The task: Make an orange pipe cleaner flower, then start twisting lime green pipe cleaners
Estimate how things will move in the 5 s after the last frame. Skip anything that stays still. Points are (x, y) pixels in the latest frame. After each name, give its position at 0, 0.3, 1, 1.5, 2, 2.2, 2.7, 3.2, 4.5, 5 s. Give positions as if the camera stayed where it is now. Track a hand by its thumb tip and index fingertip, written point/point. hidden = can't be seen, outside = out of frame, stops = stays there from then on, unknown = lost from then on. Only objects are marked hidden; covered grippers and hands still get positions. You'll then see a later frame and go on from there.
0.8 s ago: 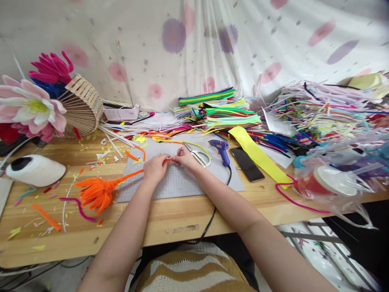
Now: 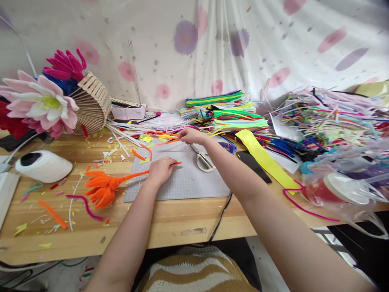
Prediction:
orange pipe cleaner flower with long stem: (107, 187) (111, 180) (104, 195) (107, 199) stops
short orange pipe cleaner: (169, 138) (173, 137) (177, 155) (173, 159) stops
blue hot glue gun: (229, 148) (229, 148) (229, 148) (229, 148) (228, 144) (215, 151) (223, 142) (215, 138) stops
left hand: (175, 164)/(177, 163) (179, 166)/(181, 166) (172, 162)/(172, 163) (173, 163)/(173, 164) (171, 160)/(169, 158) (169, 158)/(167, 157) (167, 148)/(166, 151) (155, 141)/(154, 142) (155, 121)/(154, 119) (133, 134)/(135, 139)
right hand: (182, 142)/(179, 141) (187, 146)/(185, 143) (185, 158)/(186, 158) (229, 162)/(236, 165) (220, 147)/(220, 150) (210, 155)/(211, 160) (215, 143)/(215, 148) (209, 142)/(207, 143) (209, 139)/(207, 143) (210, 142)/(208, 142)

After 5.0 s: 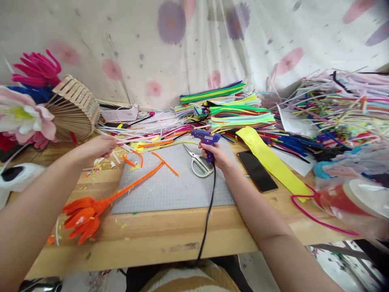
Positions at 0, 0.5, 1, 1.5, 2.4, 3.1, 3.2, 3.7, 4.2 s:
blue hot glue gun: (208, 140) (198, 150) (206, 153) (206, 152) (211, 146) (205, 144) (205, 144) (218, 136) (187, 160)
long translucent white glue stick: (126, 148) (159, 160) (168, 162) (170, 165) hidden (174, 168) (175, 167) (267, 174) (237, 154)
left hand: (119, 141)/(122, 146) (127, 168)/(128, 175) (144, 167)/(149, 174) (145, 171)/(148, 177) unknown
right hand: (203, 146)/(201, 145) (193, 159)/(199, 155) (199, 160)/(205, 157) (200, 159)/(207, 154) (208, 156)/(213, 147) (203, 155)/(208, 144) (203, 154)/(208, 144) (212, 147)/(209, 145) (182, 164)/(185, 168)

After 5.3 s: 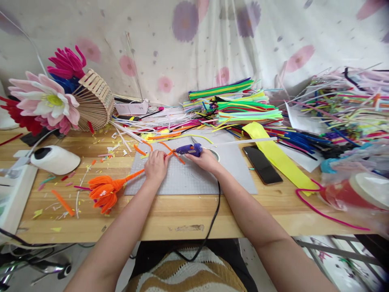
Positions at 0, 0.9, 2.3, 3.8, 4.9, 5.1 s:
orange pipe cleaner flower with long stem: (109, 191) (109, 190) (105, 192) (87, 199) (100, 194) (103, 193)
short orange pipe cleaner: (174, 153) (174, 153) (174, 153) (182, 154) (193, 168) (189, 171)
blue hot glue gun: (191, 151) (190, 151) (199, 149) (237, 148) stops
long translucent white glue stick: (241, 142) (240, 144) (249, 150) (278, 158) stops
left hand: (169, 156)/(166, 157) (169, 156)/(166, 157) (168, 156)/(166, 157) (160, 153)/(159, 155) (171, 154)/(172, 158) (173, 154)/(173, 157)
right hand: (186, 155)/(189, 155) (186, 155)/(188, 154) (193, 153)/(195, 152) (185, 162)/(186, 163) (185, 154)/(186, 158) (182, 156)/(184, 160)

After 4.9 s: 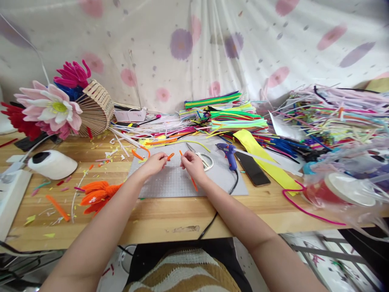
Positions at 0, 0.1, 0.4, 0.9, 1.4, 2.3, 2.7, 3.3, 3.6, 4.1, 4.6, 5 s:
orange pipe cleaner flower with long stem: (102, 194) (105, 193) (107, 194) (107, 194) (109, 193) (109, 193) (108, 194) (108, 193) (107, 193) (106, 190) (109, 172) (109, 137)
short orange pipe cleaner: (189, 171) (185, 174) (182, 177) (182, 178) (180, 179) (168, 179) (161, 178) (167, 179) (175, 179) (167, 178) (164, 168) (161, 157)
left hand: (169, 158)/(170, 162) (171, 158)/(171, 161) (173, 158)/(173, 159) (175, 157)/(174, 159) (174, 159)/(173, 160) (175, 161)/(174, 163) (175, 162)/(172, 163) (174, 160)/(174, 162) (172, 159)/(173, 160) (172, 157)/(171, 162) (159, 147)/(163, 144) (172, 173)/(176, 171)
right hand: (182, 158)/(183, 162) (179, 160)/(181, 164) (176, 161)/(177, 165) (174, 162)/(176, 165) (173, 163)/(174, 167) (176, 158)/(177, 158) (175, 157)/(176, 157) (174, 157)/(176, 158) (169, 168)/(171, 168) (175, 157)/(177, 159) (177, 154)/(180, 154) (179, 153)/(181, 151)

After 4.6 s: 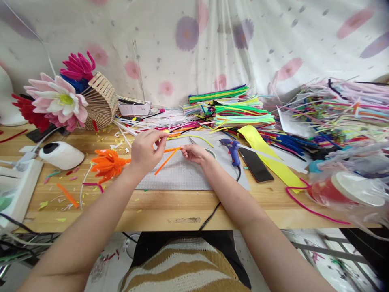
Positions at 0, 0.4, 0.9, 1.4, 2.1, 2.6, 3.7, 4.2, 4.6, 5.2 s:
orange pipe cleaner flower with long stem: (113, 164) (113, 130) (113, 156) (112, 165) (111, 168) (108, 161) (100, 173) (102, 171) (98, 172) (91, 177)
short orange pipe cleaner: (167, 161) (164, 151) (162, 161) (173, 151) (176, 144) (175, 151) (172, 153) (171, 156) (171, 151) (170, 154)
left hand: (162, 140)/(166, 138) (174, 167)/(178, 165) (173, 146)/(171, 148) (175, 151)/(174, 149) (176, 145)/(175, 147) (174, 151)/(169, 154) (174, 156)/(167, 157) (172, 158)/(168, 161) (172, 152)/(165, 155) (171, 156)/(163, 158)
right hand: (180, 149)/(182, 149) (182, 148)/(184, 145) (179, 149)/(180, 149) (177, 148)/(181, 150) (170, 158)/(168, 153) (176, 151)/(177, 154) (170, 158)/(171, 162) (175, 154)/(176, 157) (171, 159)/(173, 163) (173, 155)/(174, 158)

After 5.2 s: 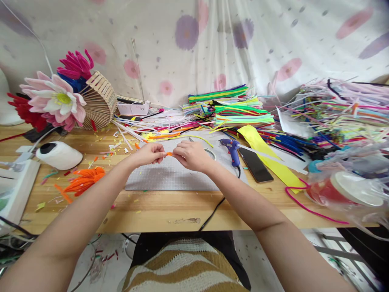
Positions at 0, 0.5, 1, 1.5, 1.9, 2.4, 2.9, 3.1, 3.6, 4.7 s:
orange pipe cleaner flower with long stem: (89, 178) (94, 171) (94, 174) (93, 171) (97, 168) (95, 171) (96, 168) (95, 167) (109, 167) (111, 166)
short orange pipe cleaner: (170, 154) (170, 157) (171, 158) (169, 158) (172, 160) (170, 160) (172, 162) (172, 163) (178, 158) (180, 157)
left hand: (171, 156)/(163, 158) (172, 162)/(164, 164) (172, 158)/(164, 160) (171, 160)/(164, 161) (174, 161)/(165, 162) (171, 161)/(164, 162) (173, 165)/(165, 165) (171, 165)/(164, 165) (178, 160)/(177, 157) (181, 155)/(180, 156)
right hand: (173, 154)/(174, 158) (171, 152)/(171, 154) (174, 163)/(174, 165) (174, 158)/(177, 161) (174, 157)/(174, 158) (175, 161)/(179, 164) (174, 159)/(175, 162) (175, 159)/(180, 162) (182, 156)/(183, 157) (184, 157)/(186, 160)

